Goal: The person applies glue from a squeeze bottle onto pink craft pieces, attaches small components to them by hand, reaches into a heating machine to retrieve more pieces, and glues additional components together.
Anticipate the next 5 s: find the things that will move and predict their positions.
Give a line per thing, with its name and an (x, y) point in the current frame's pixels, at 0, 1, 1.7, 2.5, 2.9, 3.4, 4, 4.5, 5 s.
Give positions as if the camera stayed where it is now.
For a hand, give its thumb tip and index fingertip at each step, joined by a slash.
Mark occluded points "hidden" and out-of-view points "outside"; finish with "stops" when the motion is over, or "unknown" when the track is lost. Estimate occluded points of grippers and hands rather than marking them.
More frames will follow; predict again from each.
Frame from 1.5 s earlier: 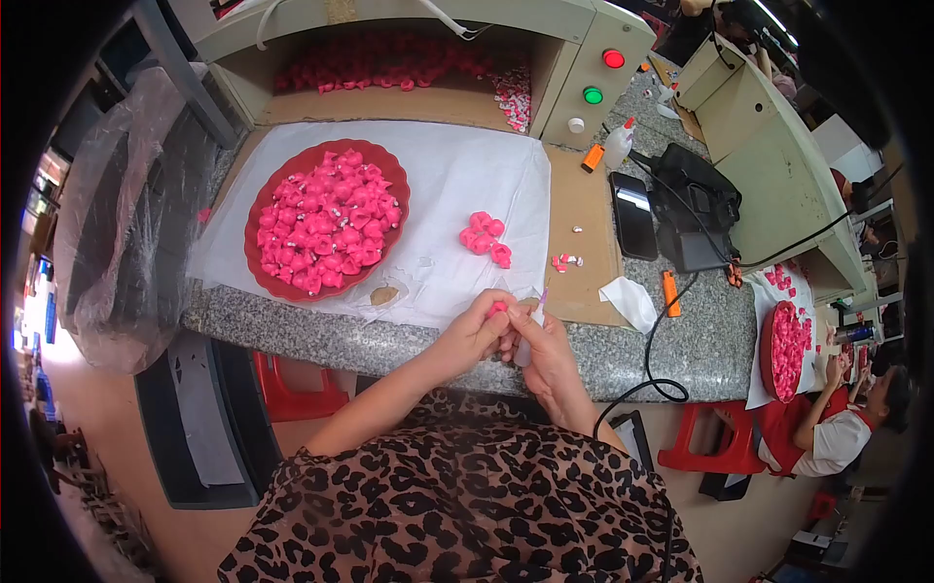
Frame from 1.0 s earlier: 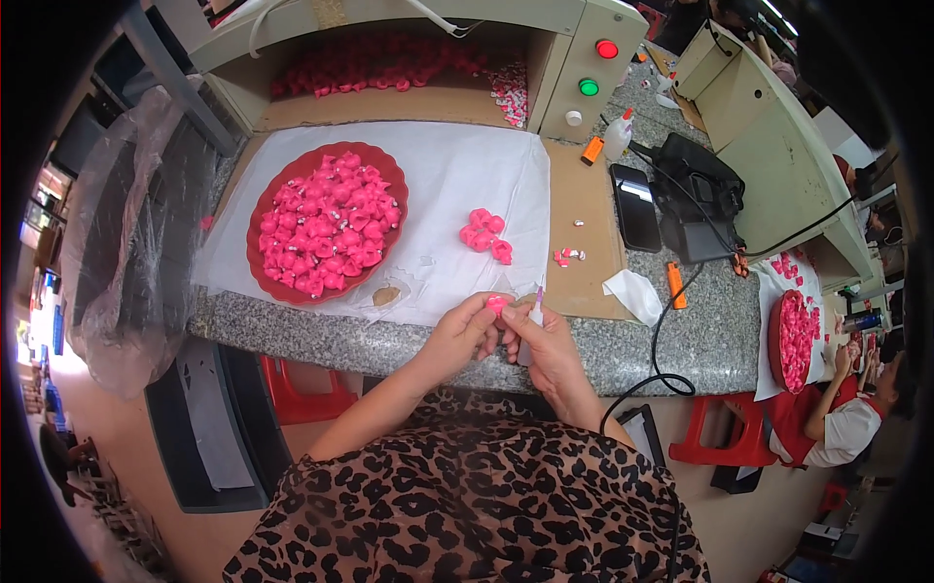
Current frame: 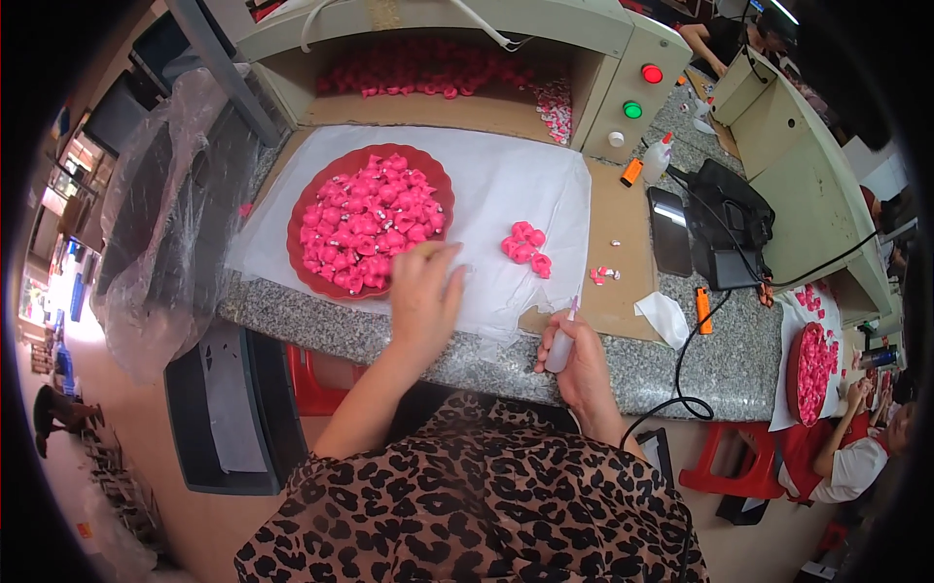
translucent glue squeeze bottle with purple needle tip: (560, 347) (549, 333) (591, 310) (581, 336) (582, 336) (580, 336) (589, 331) stops
pink craft piece: (509, 246) (525, 324) (518, 300) (517, 304) (517, 305) (516, 306) (518, 303) (516, 317) (518, 321)
left hand: (458, 276)/(453, 245) (532, 343)/(538, 325) (525, 317)/(526, 298) (521, 317)/(523, 301) (520, 317)/(523, 301) (519, 317)/(522, 301) (518, 317)/(524, 300) (512, 322)/(532, 303) (516, 326)/(535, 309)
right hand: (567, 322)/(557, 325) (561, 319)/(549, 317) (596, 312)/(596, 300) (574, 335)/(584, 328) (572, 335)/(584, 329) (569, 335)/(581, 329) (581, 329)/(589, 325) stops

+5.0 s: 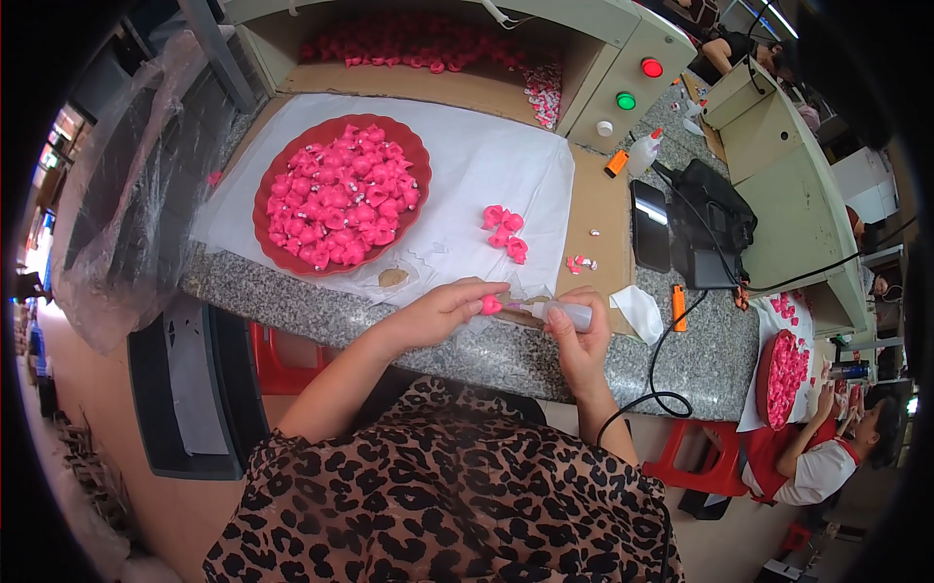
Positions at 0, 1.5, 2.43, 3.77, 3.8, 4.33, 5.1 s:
translucent glue squeeze bottle with purple needle tip: (565, 313) (563, 323) (588, 308) (578, 309) (577, 312) (563, 322) (543, 339)
pink craft piece: (490, 305) (491, 299) (493, 291) (518, 307) stops
tiny white component: (594, 232) (594, 232) (594, 232) (545, 302) (544, 304) (530, 311) (524, 312)
left hand: (488, 309)/(508, 293) (486, 307)/(505, 288) (497, 305)/(494, 298) (515, 309)/(521, 302) (517, 310)/(523, 302) (520, 315)/(523, 304) (521, 320)/(527, 308)
right hand: (555, 313)/(564, 308) (554, 320)/(562, 317) (603, 310)/(584, 293) (553, 302)/(554, 303) (551, 309)/(551, 309) (535, 317)/(535, 317) (534, 317)/(527, 319)

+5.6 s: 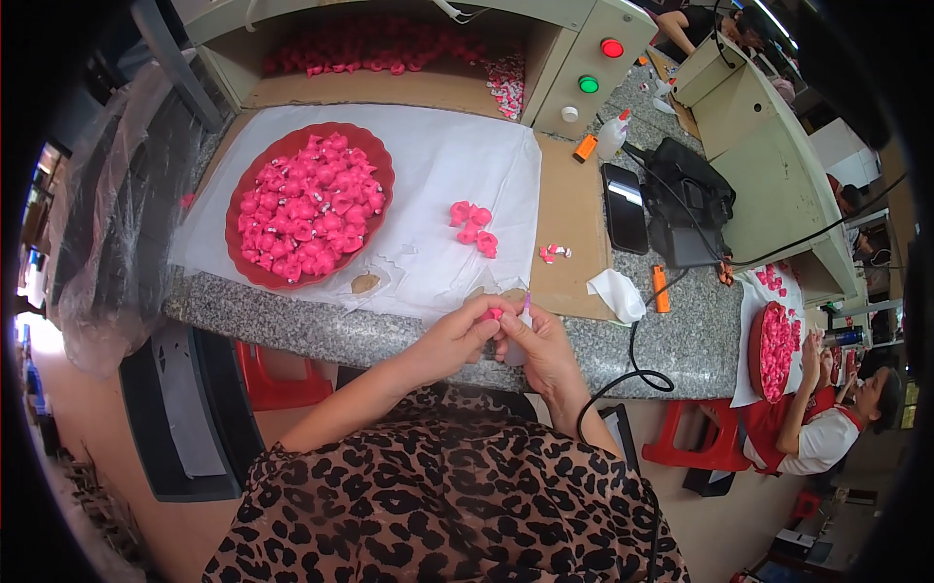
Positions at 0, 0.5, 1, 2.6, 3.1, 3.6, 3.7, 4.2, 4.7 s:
translucent glue squeeze bottle with purple needle tip: (518, 338) (514, 340) (506, 337) (513, 335) (518, 312) (517, 299) (516, 299) (548, 305) (529, 315)
pink craft piece: (480, 216) (480, 216) (480, 216) (480, 216) (467, 288) (478, 295) (477, 292) (461, 285) (461, 286)
left hand: (505, 325)/(518, 315) (499, 320)/(513, 319) (489, 317)/(503, 323) (461, 255)/(456, 233) (467, 301)/(463, 282) (487, 305)/(494, 284) (488, 306)/(496, 280) (472, 297)/(470, 279) (469, 299)/(470, 280)
right hand: (509, 318)/(499, 314) (511, 315)/(496, 318) (500, 316)/(487, 316) (516, 307)/(505, 318) (531, 302)/(517, 297) (536, 290)/(511, 280) (536, 290)/(513, 280) (543, 301)/(548, 292) (514, 316)/(532, 302)

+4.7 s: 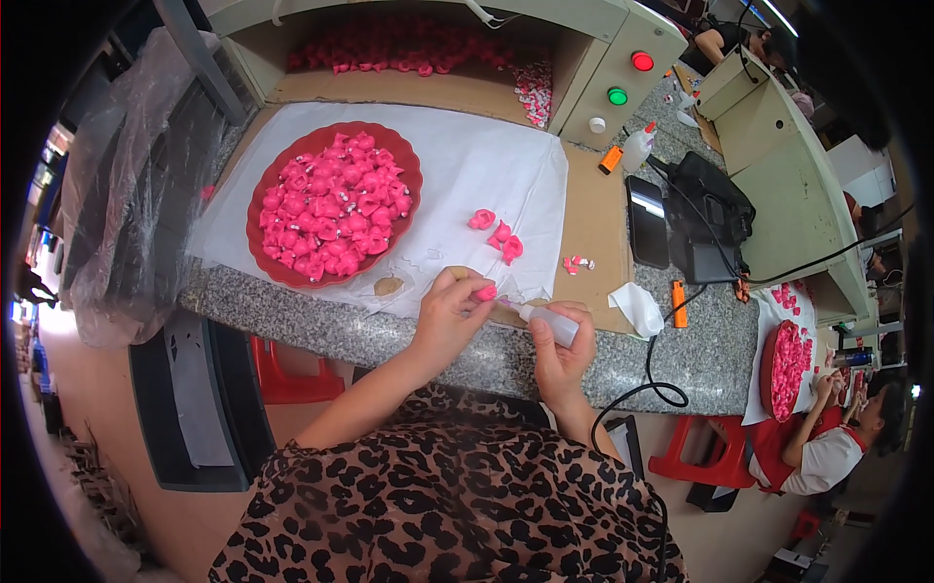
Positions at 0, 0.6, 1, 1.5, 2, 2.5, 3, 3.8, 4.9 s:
translucent glue squeeze bottle with purple needle tip: (552, 325) (548, 327) (548, 327) (548, 328) (558, 322) (577, 311) (565, 310) (562, 307) (557, 322)

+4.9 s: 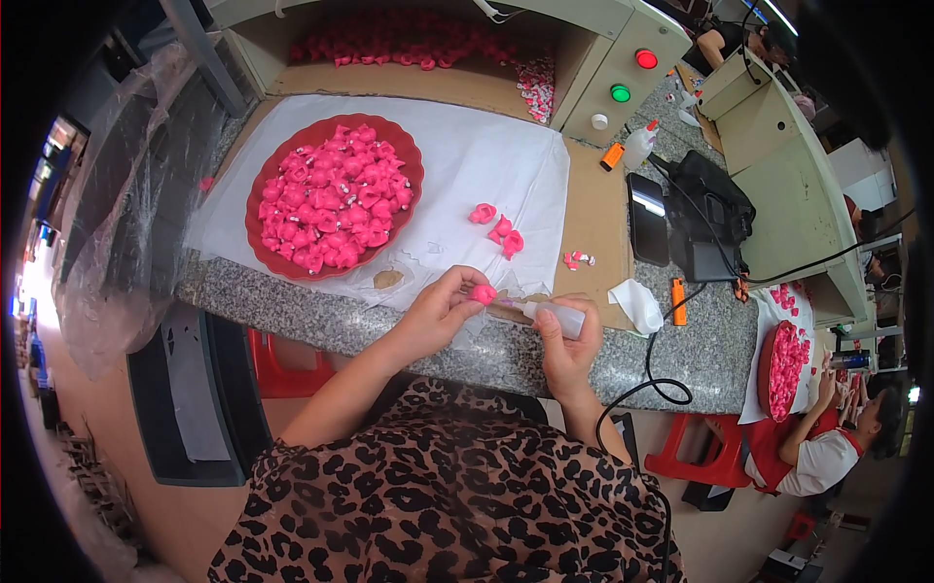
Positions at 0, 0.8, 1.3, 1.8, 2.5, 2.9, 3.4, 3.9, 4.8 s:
translucent glue squeeze bottle with purple needle tip: (558, 318) (559, 311) (587, 308) (613, 264) (566, 308) (551, 317) (535, 331) (534, 338) (521, 344)
pink craft piece: (483, 294) (482, 292) (484, 286) (502, 294) (505, 304) stops
tiny white component: (587, 258) (587, 258) (587, 258) (586, 259) (530, 298) (517, 305) (513, 308) hidden hidden
left hand: (483, 307)/(487, 288) (486, 306)/(483, 286) (494, 303)/(487, 285) (509, 312)/(505, 302) (502, 309)/(510, 294) (505, 312)/(509, 296) (502, 314)/(508, 302) (508, 316)/(518, 301) (510, 317)/(523, 322)
right hand: (543, 317)/(557, 308) (560, 309)/(563, 301) (596, 298)/(580, 293) (597, 265)/(599, 257) (539, 306)/(535, 304) (524, 312)/(523, 311) (525, 307)/(517, 306) (528, 313)/(519, 310) (522, 317)/(507, 321)

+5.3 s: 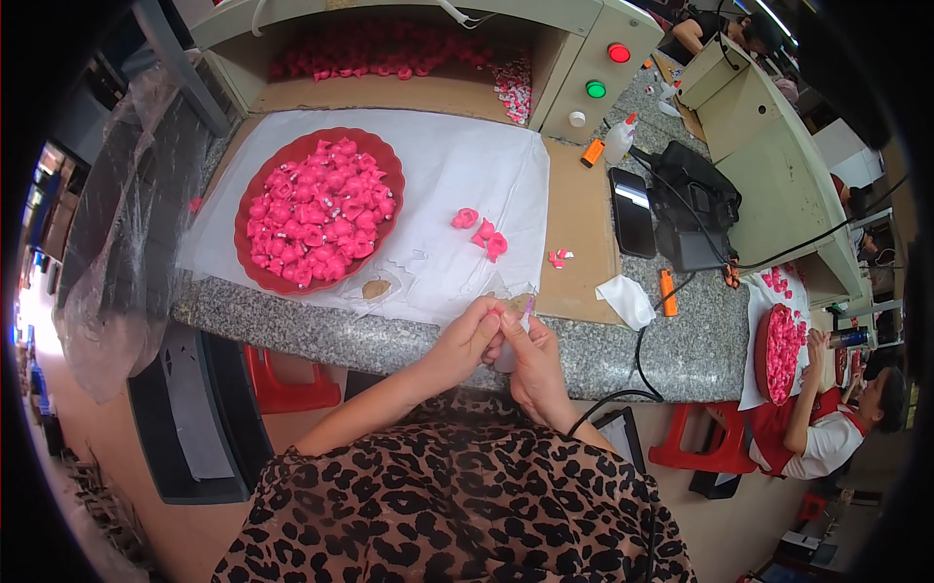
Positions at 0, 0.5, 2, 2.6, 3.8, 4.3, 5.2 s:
translucent glue squeeze bottle with purple needle tip: (511, 344) (513, 343) (539, 324) (551, 303) (534, 326) (536, 324) (561, 308)
pink craft piece: (496, 246) (496, 246) (501, 284) (466, 289) (468, 291) stops
right hand: (513, 316)/(498, 326) (514, 311)/(499, 319) (553, 306)/(534, 301) (547, 304)/(553, 286) (519, 328)/(535, 315) (526, 324)/(537, 312) (554, 308)/(560, 300)

